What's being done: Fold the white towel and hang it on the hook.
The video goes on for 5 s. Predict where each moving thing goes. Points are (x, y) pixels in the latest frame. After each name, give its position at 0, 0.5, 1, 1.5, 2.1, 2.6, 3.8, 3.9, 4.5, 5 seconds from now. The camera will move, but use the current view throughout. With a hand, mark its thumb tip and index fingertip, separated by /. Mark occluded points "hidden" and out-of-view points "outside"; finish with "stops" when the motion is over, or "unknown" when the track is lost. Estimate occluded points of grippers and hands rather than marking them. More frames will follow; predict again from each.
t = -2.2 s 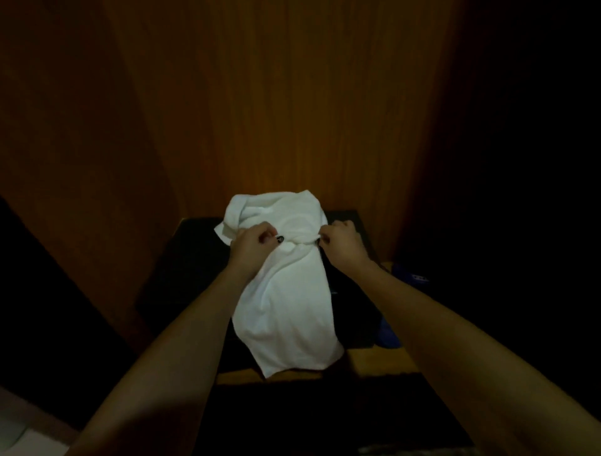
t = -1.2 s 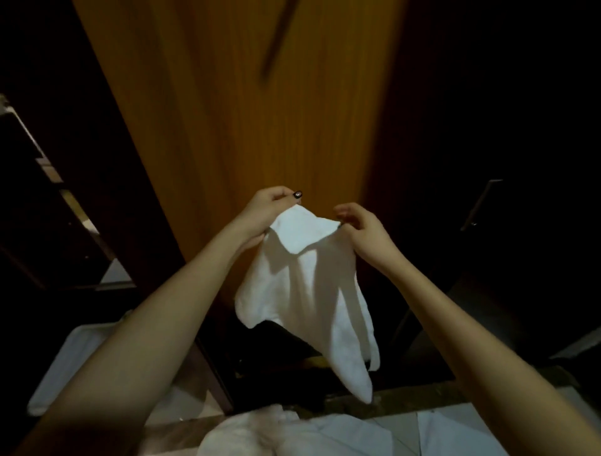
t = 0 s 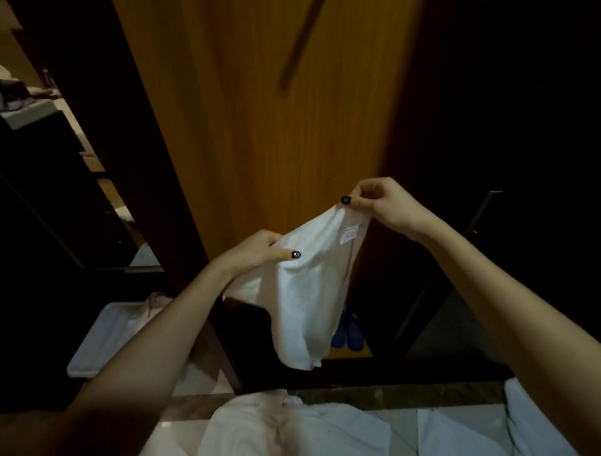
plain white hand towel: (310, 287) (343, 308) (316, 283) (330, 276) (337, 300) (324, 252) (358, 243) (358, 244) (353, 233) (351, 233)
left hand: (300, 254)/(295, 258) (283, 258)/(272, 269) (301, 216)/(308, 220) (325, 217)/(328, 215) (334, 219)/(341, 211) (334, 183)/(336, 175) (319, 131)/(320, 127) (329, 127)/(327, 124) (363, 105)/(368, 101) (350, 97)/(361, 93)
right hand: (343, 198)/(349, 208) (410, 210)/(408, 220) (363, 235)/(359, 230) (329, 222)/(330, 223) (339, 213)/(343, 216) (342, 179)/(353, 198) (417, 127)/(417, 129) (411, 127)/(402, 115) (369, 105)/(378, 107) (353, 94)/(368, 96)

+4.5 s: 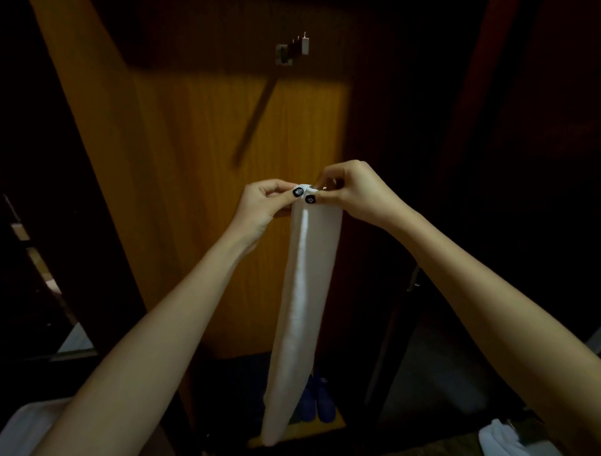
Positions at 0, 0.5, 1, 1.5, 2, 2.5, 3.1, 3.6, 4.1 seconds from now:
plain white hand towel: (300, 306) (299, 305) (293, 300) (303, 273) (317, 270) (318, 293) (323, 290) (329, 288) (330, 268)
left hand: (300, 192)/(303, 189) (288, 187)/(297, 184) (283, 192)/(275, 179) (300, 190)/(304, 172) (311, 151)/(298, 131) (312, 268)/(300, 245) (313, 266)/(311, 260) (317, 272)/(307, 267) (315, 275)/(324, 260)
right hand: (304, 194)/(312, 195) (290, 186)/(303, 186) (310, 189)/(326, 194) (318, 160)/(326, 150) (331, 195)/(321, 188) (341, 183)/(334, 180) (346, 169)/(340, 162) (358, 176)/(377, 144) (343, 172)/(346, 144)

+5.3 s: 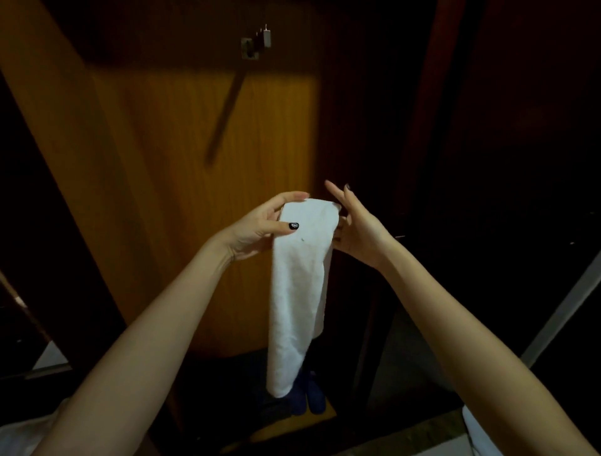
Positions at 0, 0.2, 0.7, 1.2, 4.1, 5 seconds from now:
plain white hand towel: (300, 277) (295, 279) (317, 239) (329, 234) (250, 114) (255, 113)
left hand: (299, 230)/(309, 199) (307, 221)/(315, 196) (298, 213)/(290, 194) (313, 203)/(296, 218) (227, 100)/(226, 88) (247, 142)/(250, 127)
right hand: (337, 190)/(322, 190) (319, 199)/(311, 193) (332, 168)/(337, 128) (343, 136)/(346, 108) (269, 101)/(279, 89) (276, 136)/(270, 124)

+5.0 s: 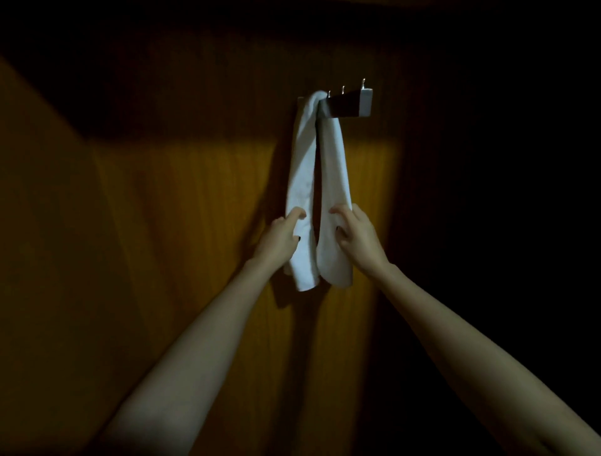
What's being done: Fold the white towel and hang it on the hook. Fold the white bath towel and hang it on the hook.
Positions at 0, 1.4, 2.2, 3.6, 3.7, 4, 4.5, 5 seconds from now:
plain white hand towel: (310, 197) hidden hidden hidden hidden (329, 242) stops
left hand: (296, 234)/(302, 214) outside outside outside outside outside outside outside
right hand: (340, 228)/(332, 212) outside outside outside outside outside outside outside

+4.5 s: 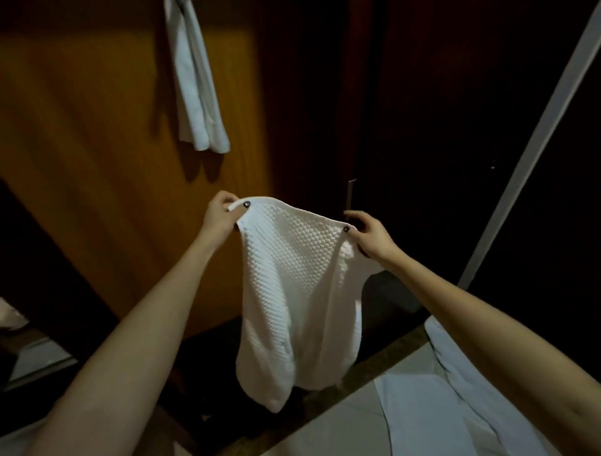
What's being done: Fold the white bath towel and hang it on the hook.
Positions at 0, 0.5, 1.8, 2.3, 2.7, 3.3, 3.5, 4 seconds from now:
white textured bath towel with embossed hearts: (300, 301) (293, 335) (316, 306) (297, 293) (273, 274) (292, 299) (286, 311) (281, 295)
left hand: (245, 205)/(240, 203) (275, 230)/(268, 225) (268, 232)/(265, 233) (252, 209)/(246, 207) (219, 200)/(216, 195) (231, 226)/(234, 221) (247, 231)/(248, 225) (257, 197)/(255, 191)
right hand: (346, 227)/(343, 218) (292, 212)/(290, 219) (337, 204)/(347, 208) (333, 216)/(345, 221) (323, 202)/(340, 210) (324, 211)/(331, 213) (313, 233)/(298, 220) (267, 204)/(268, 202)

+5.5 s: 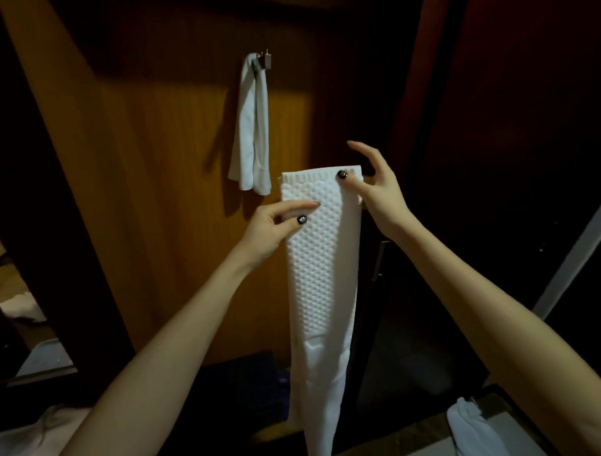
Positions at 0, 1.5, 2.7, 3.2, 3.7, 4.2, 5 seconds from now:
white textured bath towel with embossed hearts: (322, 301) (319, 293) (335, 269) (351, 269) (348, 256) (310, 248) (276, 174)
left hand: (305, 219)/(316, 201) (283, 249)/(294, 252) (316, 268)/(310, 238) (339, 322)/(350, 284) (337, 307)/(309, 251) (287, 273)/(282, 216) (228, 204)/(246, 184)
right hand: (339, 173)/(347, 144) (337, 193)/(336, 187) (362, 172)/(360, 164) (381, 160)/(380, 151) (406, 155)/(402, 140) (386, 186)/(408, 174) (350, 120)/(348, 105)

